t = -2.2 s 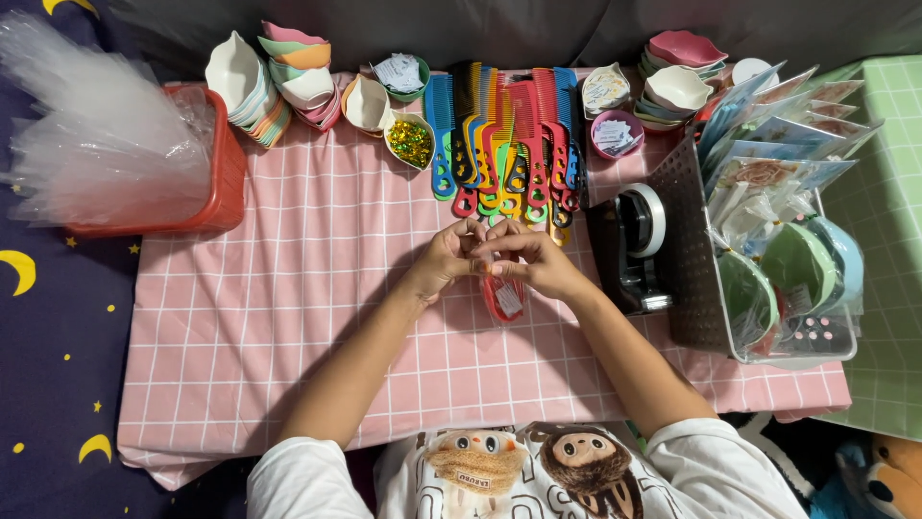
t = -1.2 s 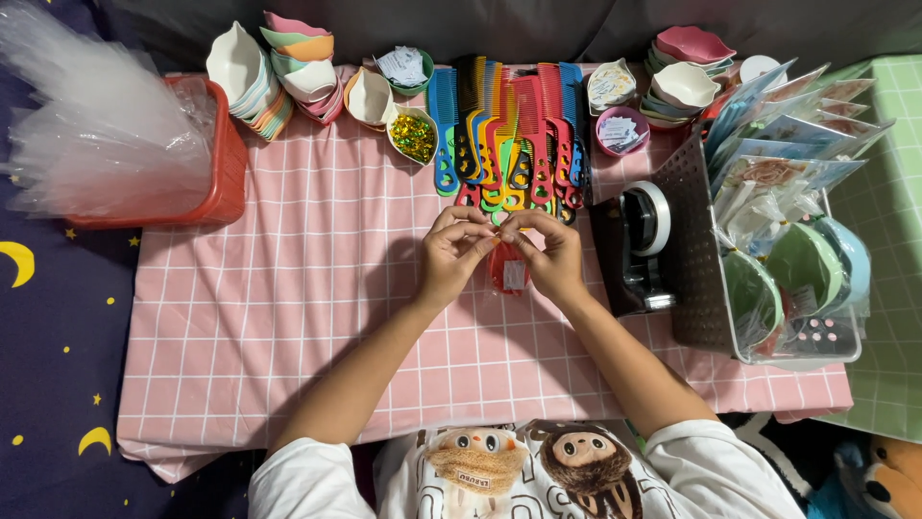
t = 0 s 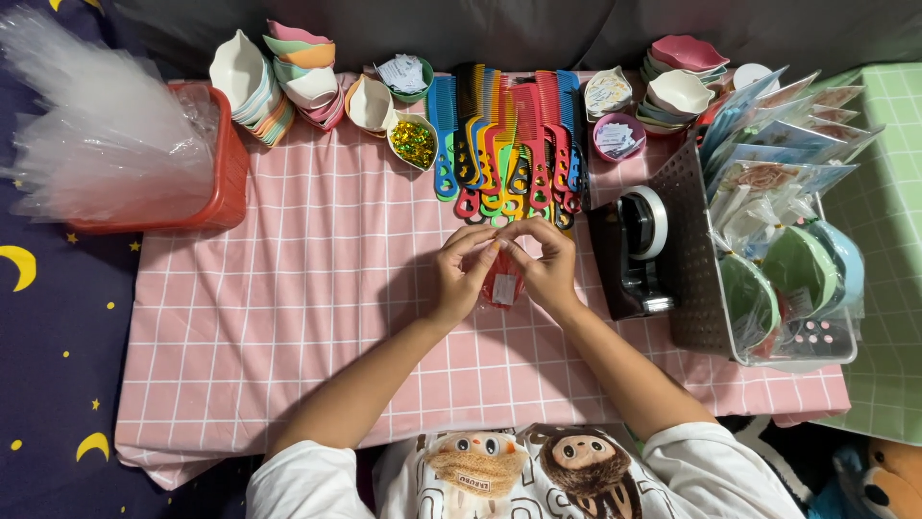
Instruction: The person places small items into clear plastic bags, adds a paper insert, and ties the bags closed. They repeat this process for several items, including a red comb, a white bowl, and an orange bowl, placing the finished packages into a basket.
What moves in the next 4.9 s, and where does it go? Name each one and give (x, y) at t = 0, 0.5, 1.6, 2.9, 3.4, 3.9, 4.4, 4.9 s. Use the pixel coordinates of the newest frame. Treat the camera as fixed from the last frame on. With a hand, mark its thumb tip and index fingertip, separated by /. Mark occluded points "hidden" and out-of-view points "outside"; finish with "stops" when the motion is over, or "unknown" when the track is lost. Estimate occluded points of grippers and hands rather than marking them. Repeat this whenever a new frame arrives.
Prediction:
red bowl in a clear bag: (501, 281) (497, 283) (495, 302) (843, 258) (770, 247) (752, 233) (763, 245) (763, 245)
left hand: (500, 246)/(503, 235) (500, 244)/(502, 243) (502, 261)/(508, 252) (515, 274)/(513, 228) (515, 274)/(514, 231) (515, 276)/(513, 231) (505, 263)/(491, 207) (399, 197)/(378, 149)
right hand: (496, 240)/(500, 238) (500, 236)/(503, 233) (498, 243)/(496, 242) outside (789, 241)/(793, 245) (750, 244)/(769, 214) (517, 252)/(517, 215) (488, 287)/(494, 235)

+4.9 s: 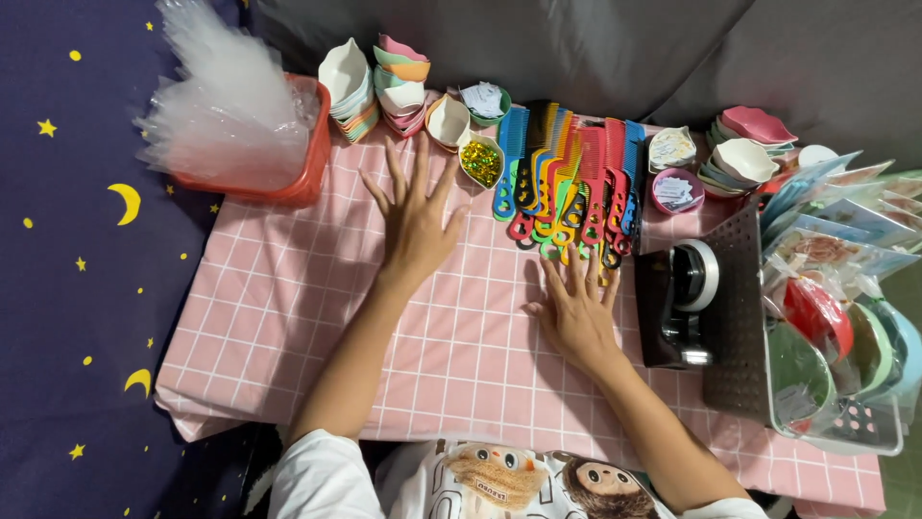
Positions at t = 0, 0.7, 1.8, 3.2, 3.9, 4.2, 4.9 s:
white leaf-shaped bowl: (448, 120) (448, 120) (448, 120) (448, 120) (448, 120) (448, 120) (458, 102)
left hand: (465, 208)/(457, 161) (241, 156)/(248, 155) (548, 299)/(543, 278) (531, 280)/(520, 284) (493, 227)/(495, 229) (445, 172)/(456, 151) (464, 140)/(461, 143)
right hand: (528, 309)/(543, 260) (529, 303)/(541, 259) (561, 282)/(567, 253) (560, 287)/(567, 298) (564, 278)/(566, 300) stops

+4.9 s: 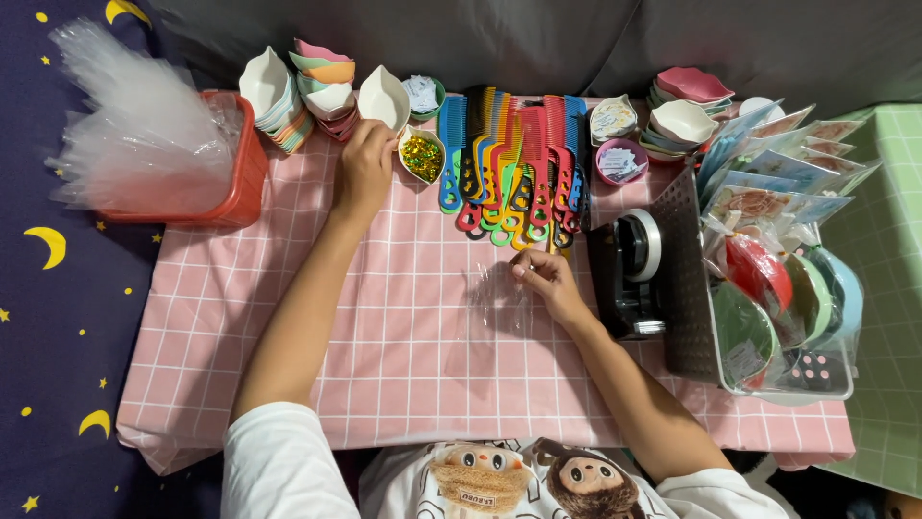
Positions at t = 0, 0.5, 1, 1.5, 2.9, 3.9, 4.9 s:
clear plastic bag: (498, 317) (522, 323) (525, 325) (511, 305) (490, 319) (495, 293) (497, 293)
white leaf-shaped bowl: (383, 99) (532, 237) (551, 243) (561, 232) (517, 254) (503, 247) (502, 250)
left hand: (394, 137)/(393, 142) (510, 282)/(517, 280) (509, 293)/(506, 286) (496, 268)/(502, 264) (496, 273)/(485, 249) (423, 185)/(419, 167) (390, 88)/(406, 78)
right hand: (510, 266)/(515, 281) (524, 261)/(513, 261) (540, 233)/(538, 252) (565, 229)/(560, 235) (529, 246)/(532, 208) (522, 254)/(527, 208) (520, 256)/(519, 216)

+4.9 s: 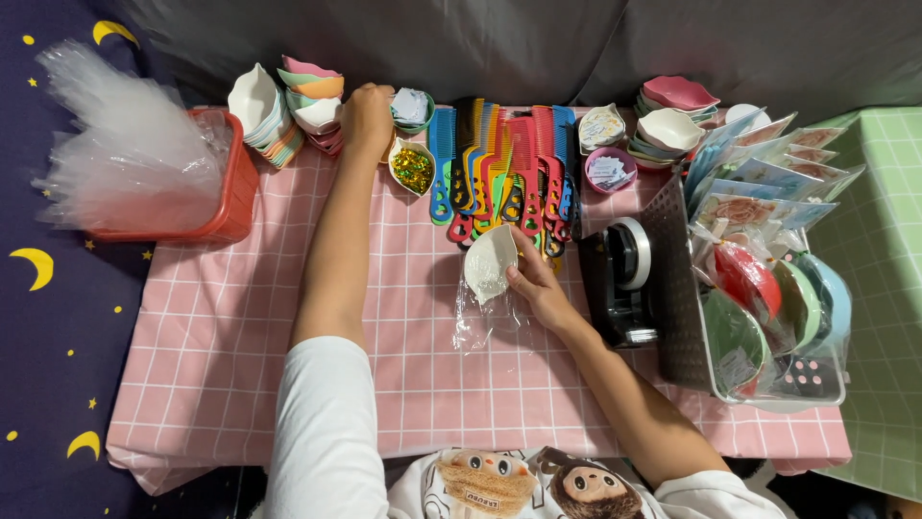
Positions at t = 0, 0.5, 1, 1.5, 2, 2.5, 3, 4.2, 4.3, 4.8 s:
small white paper label: hidden hidden hidden (424, 138) (478, 239) (492, 248) (493, 263) (497, 255) (497, 259) (488, 254)
left hand: (377, 102)/(393, 92) (389, 106)/(395, 109) (430, 96)/(394, 112) (426, 135)/(429, 102) (479, 232)/(493, 222) (487, 238)/(490, 232) (486, 256)/(485, 255) (479, 287)/(488, 234) (480, 279)/(491, 236) (475, 253)/(482, 216)
right hand: (508, 268)/(508, 228) (509, 270)/(507, 230) (506, 271)/(504, 230) (507, 270)/(505, 231) (508, 269)/(506, 227) (507, 270)/(508, 227) (507, 273)/(506, 229) (520, 260)/(530, 219) (518, 258)/(524, 220) (504, 274)/(511, 205)

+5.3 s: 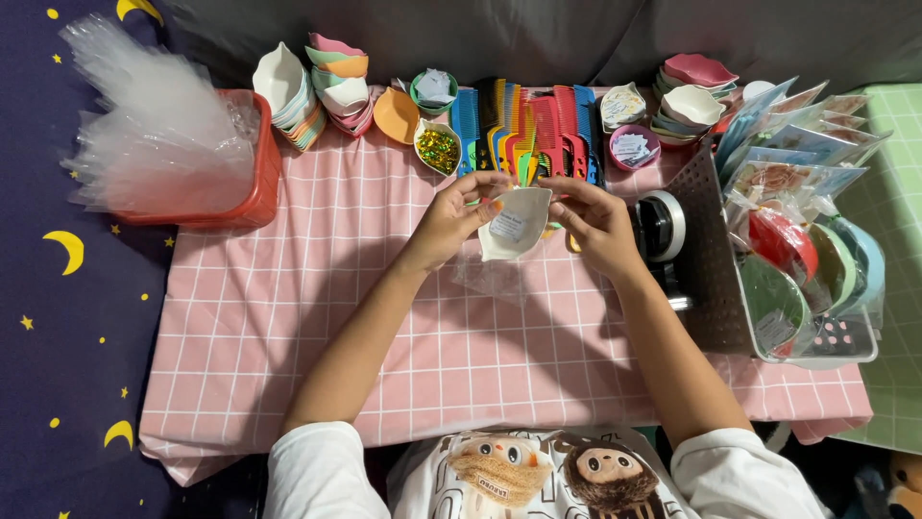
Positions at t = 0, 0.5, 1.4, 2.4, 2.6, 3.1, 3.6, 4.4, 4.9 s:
clear plastic bag: (497, 267) (492, 251) (499, 236) (494, 226) (494, 227) (499, 227) (504, 234) (505, 243) (502, 247)
white leaf-shaped bowl: (513, 225) (505, 221) (499, 236) (494, 228) (494, 228) (498, 230) (504, 237) (505, 246) (502, 250)
small white paper label: (507, 228) (502, 219) (495, 235) (489, 229) (489, 230) (492, 233) (499, 240) (503, 249) (499, 254)
left hand: (501, 198)/(507, 171) (498, 192)/(500, 158) (498, 190)/(497, 169) (470, 178)/(472, 172) (493, 184)/(489, 172) (505, 195)/(503, 189) (512, 201)/(513, 192) (519, 210)/(515, 196) (513, 209)/(516, 204)
right hand: (548, 205)/(543, 178) (524, 183)/(517, 175) (522, 194)/(532, 183) (507, 204)/(508, 187) (509, 204)/(510, 188) (518, 190)/(503, 192) (529, 188)/(511, 189) (529, 200)/(511, 198) (523, 203)/(500, 197)

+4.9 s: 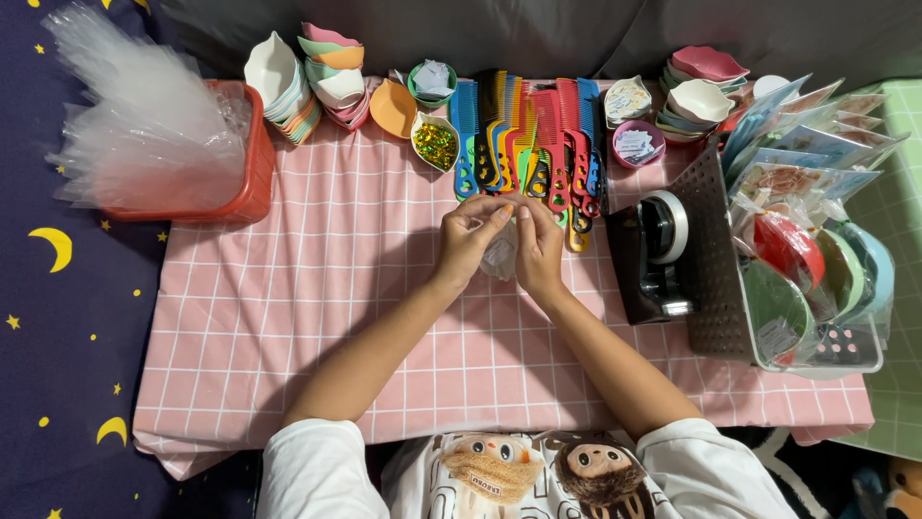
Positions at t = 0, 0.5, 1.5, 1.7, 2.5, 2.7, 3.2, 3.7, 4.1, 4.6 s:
clear plastic bag: (500, 248) (501, 249) (503, 250) (506, 250) (502, 255) (500, 266) (481, 258) (466, 264) stops
white leaf-shaped bowl: (500, 251) (501, 252) (509, 261) (509, 262) (502, 258) (502, 269) (481, 262) (466, 268) stops
small white paper label: (497, 255) hidden hidden hidden hidden hidden (484, 281) (467, 287) stops
left hand: (512, 209)/(515, 204) (512, 211)/(515, 200) (505, 206)/(506, 199) (507, 206)/(507, 194) (509, 213)/(512, 212) (515, 225)/(518, 228) (476, 225)/(481, 221) (470, 230)/(471, 229) (463, 227)/(471, 228) (461, 224)/(473, 225)
right hand: (523, 203)/(499, 196) (525, 202)/(503, 197) (515, 217)/(508, 227) (506, 220)/(503, 225) (509, 207)/(488, 206) (507, 214)/(491, 222) (521, 155)/(514, 150) (446, 148)/(448, 147) (446, 143)/(448, 142) (449, 133)/(448, 133)

